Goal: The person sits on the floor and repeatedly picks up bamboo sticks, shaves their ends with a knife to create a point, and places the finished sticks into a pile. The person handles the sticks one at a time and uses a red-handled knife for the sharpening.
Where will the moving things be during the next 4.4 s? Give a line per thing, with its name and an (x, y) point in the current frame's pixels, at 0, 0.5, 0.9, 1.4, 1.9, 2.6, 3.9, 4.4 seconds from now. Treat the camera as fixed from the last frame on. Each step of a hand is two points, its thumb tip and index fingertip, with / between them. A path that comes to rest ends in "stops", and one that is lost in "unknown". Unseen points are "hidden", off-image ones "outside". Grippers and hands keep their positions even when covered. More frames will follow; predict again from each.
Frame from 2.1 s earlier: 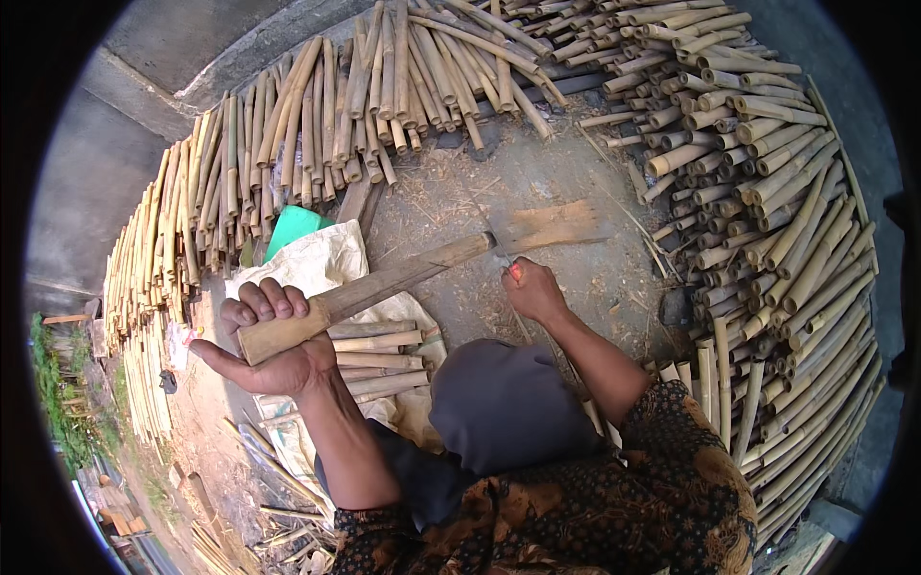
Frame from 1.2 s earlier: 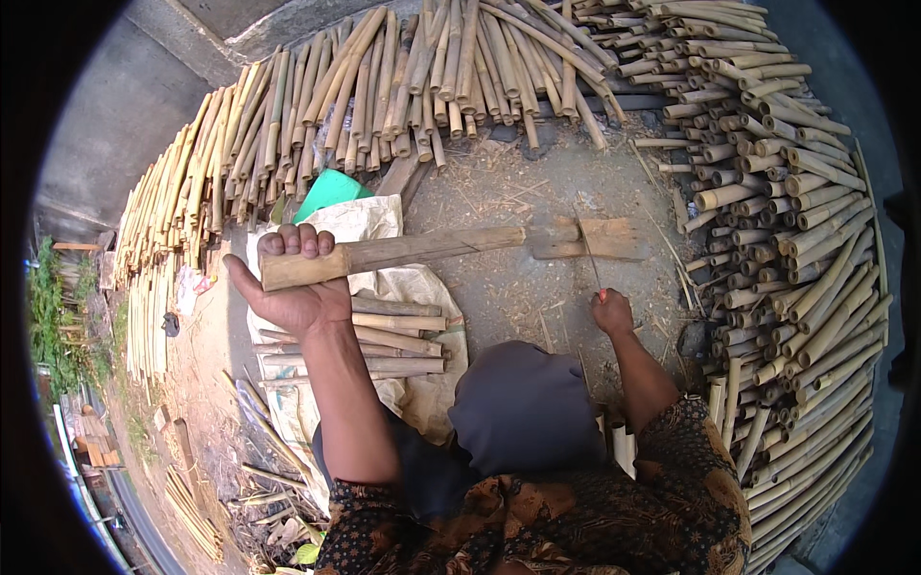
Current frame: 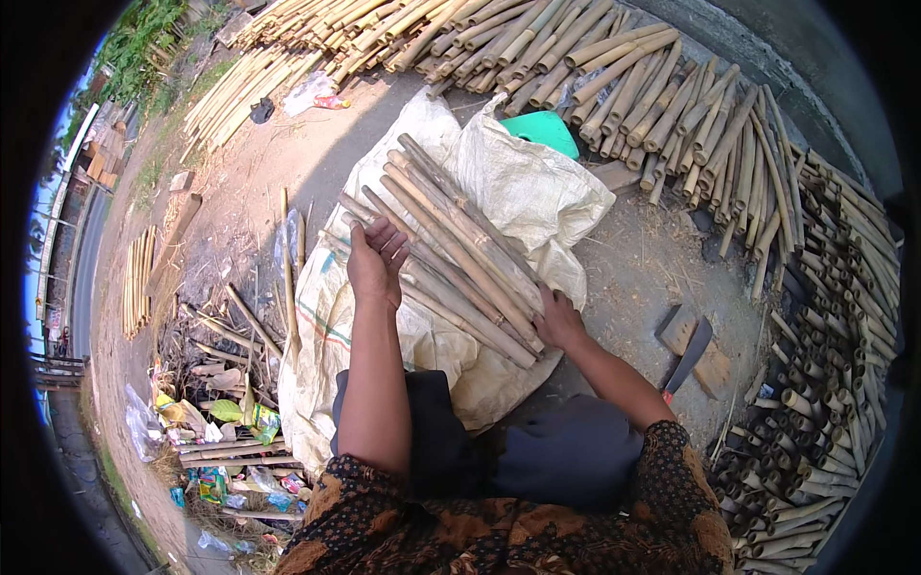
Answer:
red-handled knife: (688, 359) (688, 359) (688, 359) (688, 359) (688, 359) (666, 361) (670, 314) (681, 327)
grey-brown bamboo stick: (463, 247) (496, 256) hidden hidden hidden hidden hidden hidden
dark weathered bamboo stick: hidden hidden (831, 479) (825, 478) (849, 326) (686, 281) (737, 334) (728, 340)
left hand: (354, 226)/(386, 222) (390, 214)/(409, 224) (446, 216)/(456, 229) (484, 238)/(485, 251) (629, 201)/(620, 211) (602, 104)/(616, 112) (662, 183)/(656, 260) (660, 178)/(658, 271)
right hand: (536, 316)/(545, 282) (570, 290)/(591, 267) (794, 448)/(801, 469) (782, 464)/(776, 460) (754, 397)/(754, 399) (631, 402)/(656, 400) (668, 351)/(667, 354) (673, 361)/(671, 364)

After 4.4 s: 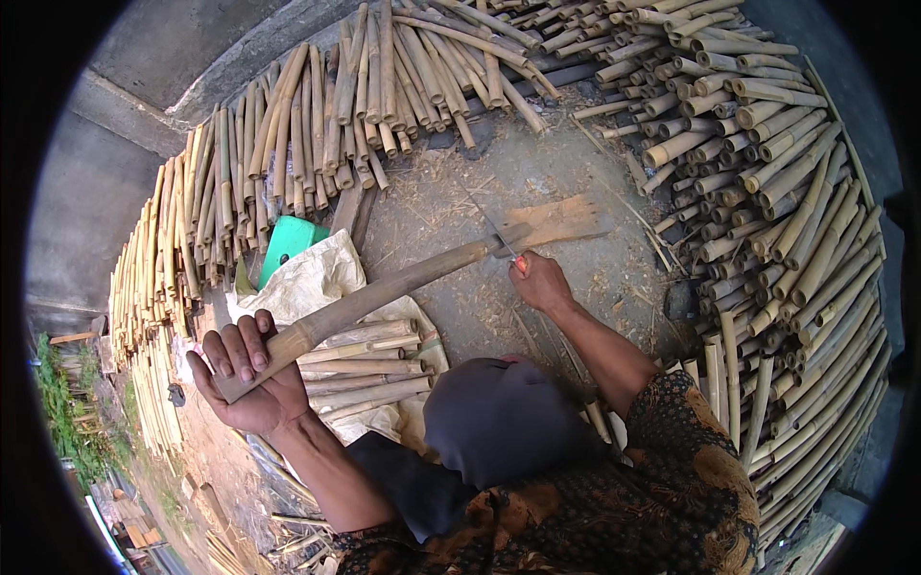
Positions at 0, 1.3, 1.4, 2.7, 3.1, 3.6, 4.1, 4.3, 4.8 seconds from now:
red-handled knife: (498, 234) (517, 229) (508, 243) (516, 227) (555, 229) (551, 245) (549, 282) stops
dark weathered bamboo stick: (374, 296) (343, 327) (352, 322) (366, 322) (357, 317) (245, 371) (356, 424) (354, 417) hidden
left hand: (188, 348)/(226, 382) (201, 356)/(247, 359) (201, 358)/(249, 358) (198, 350)/(257, 374) (204, 372)/(240, 309) (295, 315)/(300, 306) (330, 399)/(334, 410) unknown
right hand: (509, 270)/(517, 270) (521, 278)/(530, 275) (521, 280)/(529, 276) (527, 274)/(535, 274) (562, 262)/(569, 267) (565, 284)/(577, 279) (566, 298)/(587, 273) (644, 255)/(672, 235) (768, 239)/(784, 252)

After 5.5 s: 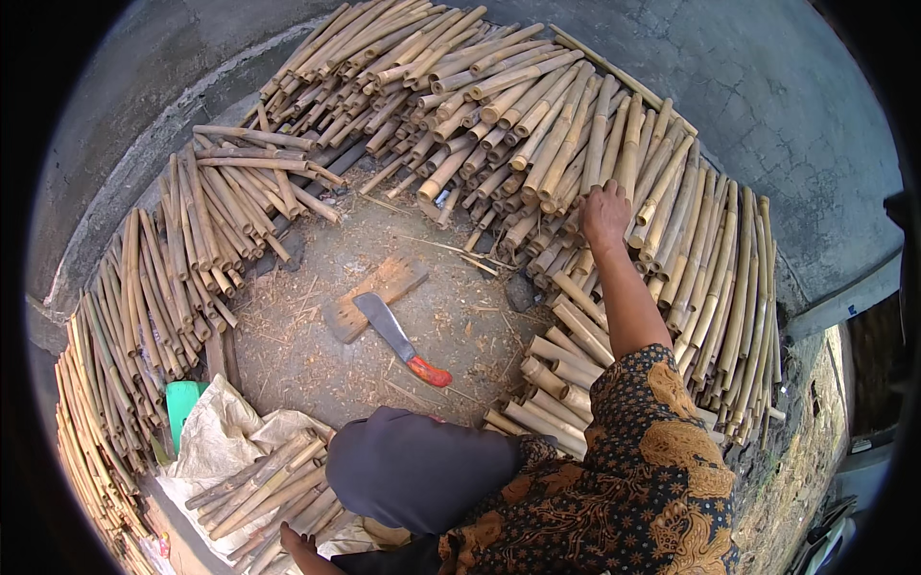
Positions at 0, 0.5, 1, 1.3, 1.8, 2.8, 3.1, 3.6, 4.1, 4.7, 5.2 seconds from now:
red-handled knife: (400, 342) (400, 342) (400, 342) (400, 342) (400, 342) (390, 323) (296, 370) (213, 413) (248, 363) (247, 356) (216, 393)
pale yellow bamboo stick: (630, 147) (630, 147) (618, 144) (583, 158) (307, 183) (212, 405) (221, 398) (236, 394) (240, 383) stops
left hand: (279, 519)/(284, 527) (282, 515)/(286, 520) (281, 514)/(286, 517) (280, 512)/(284, 514) (196, 480)/(197, 470) (139, 468)/(141, 454) (145, 467)/(160, 452) (158, 469)/(189, 449) (165, 472)/(203, 452) (172, 482)/(205, 453) (168, 467)/(207, 447)
right hand: (587, 200)/(597, 197) (588, 200)/(599, 195) (591, 206)/(609, 194) (589, 194)/(572, 195) (440, 297)/(448, 296) (409, 362)/(416, 353) (334, 391)/(335, 379) (278, 420)/(285, 407) (285, 397)/(298, 389) stops

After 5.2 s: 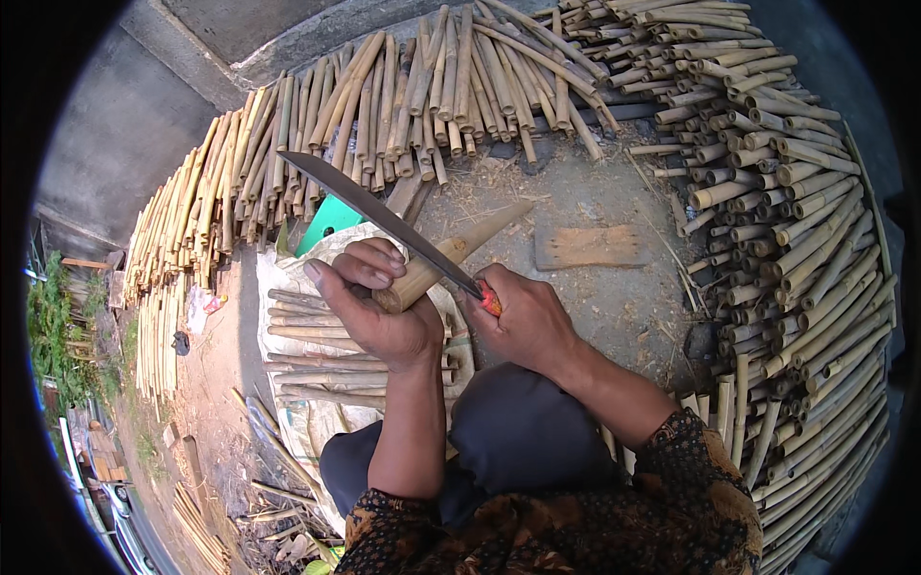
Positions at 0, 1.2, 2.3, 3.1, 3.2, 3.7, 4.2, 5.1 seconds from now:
red-handled knife: (410, 239) (398, 255) (427, 242) (567, 250) (557, 270) stops
pale yellow bamboo stick: (449, 253) (443, 266) (448, 264) (421, 259) (380, 263) (357, 340) (371, 377) (371, 377)
left hand: (304, 279)/(369, 287) (290, 300)/(356, 301) (303, 288)/(362, 298) (325, 268)/(353, 265) (253, 282)/(292, 281) (228, 375)/(249, 368) (301, 352)/(314, 352) (380, 303)/(396, 306)
right hand: (480, 293)/(494, 287) (467, 293)/(483, 288) (476, 299)/(493, 294) (563, 294)/(584, 268) (544, 287)/(566, 243) (454, 349)/(451, 327) (599, 215)/(613, 207) (572, 256)/(557, 252)

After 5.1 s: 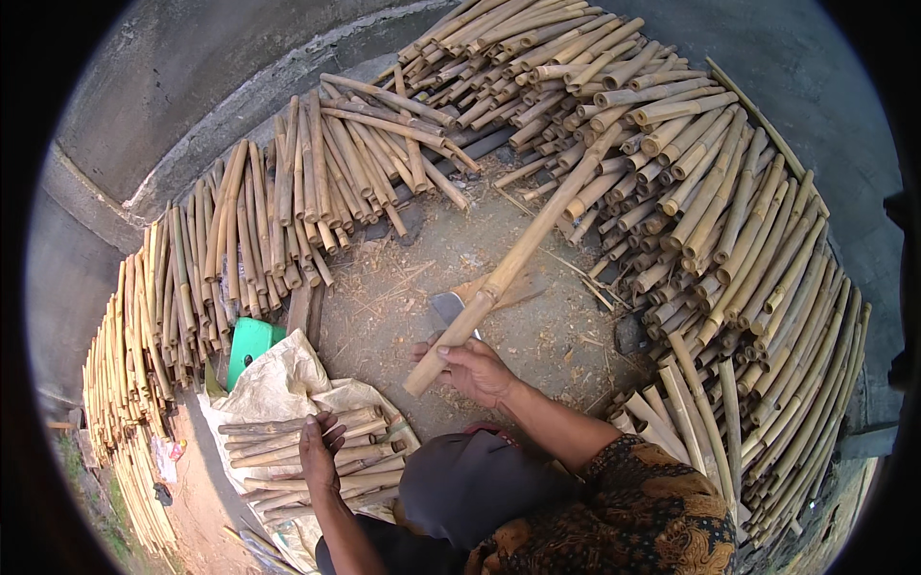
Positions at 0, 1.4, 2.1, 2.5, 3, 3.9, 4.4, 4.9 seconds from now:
red-handled knife: (455, 315) (481, 333) (467, 301) (527, 321) stops
curved tan bamboo stick: (515, 259) (280, 399) (322, 394) (358, 386) (284, 379) outside outside hidden
left hand: (308, 420)/(325, 416) (162, 439)/(179, 432) (186, 436)/(201, 435) (157, 433)/(175, 434) (330, 413)/(330, 410) outside (261, 470)/(267, 463) (285, 480)/(289, 481)
right hand: (454, 325)/(442, 324) (496, 373)/(506, 367) (477, 339)/(485, 341) (495, 338)/(508, 319) (430, 412)/(440, 409) (450, 343)/(453, 338) (602, 177)/(603, 171) (659, 180)/(677, 171)

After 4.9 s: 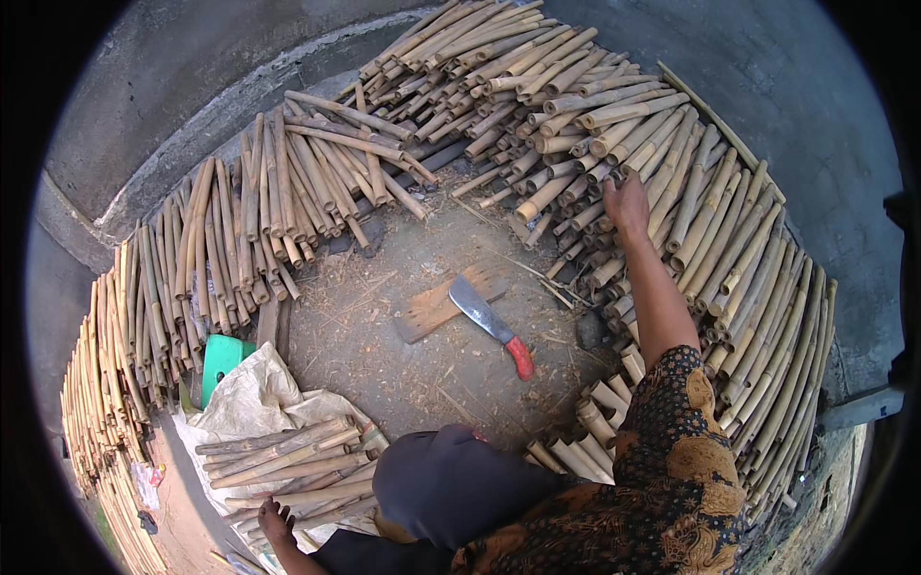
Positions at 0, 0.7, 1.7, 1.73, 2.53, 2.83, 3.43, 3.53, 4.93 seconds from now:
red-handled knife: (492, 325) (492, 325) (492, 325) (492, 325) (492, 325) (492, 325) (486, 336) (490, 344) (359, 339)
thick crooked bamboo stick: hidden hidden (676, 171) (677, 171) (500, 251) (373, 307) (311, 371) (308, 370) (338, 378)
left hand: (265, 497)/(269, 499) (265, 508)/(266, 505) (271, 494)/(274, 491) (271, 494)/(274, 491) (310, 430)/(286, 398) (230, 427)/(227, 403) (186, 421)/(190, 404) (175, 420)/(180, 401) (200, 440)/(251, 458)
right hand: (608, 179)/(626, 170) (592, 137)/(594, 123) (629, 211)/(655, 201) (628, 213)/(654, 202) (462, 262)/(445, 260) (347, 391)/(333, 382) (491, 360)/(493, 353) (494, 365)/(490, 362) (407, 380)/(416, 368)

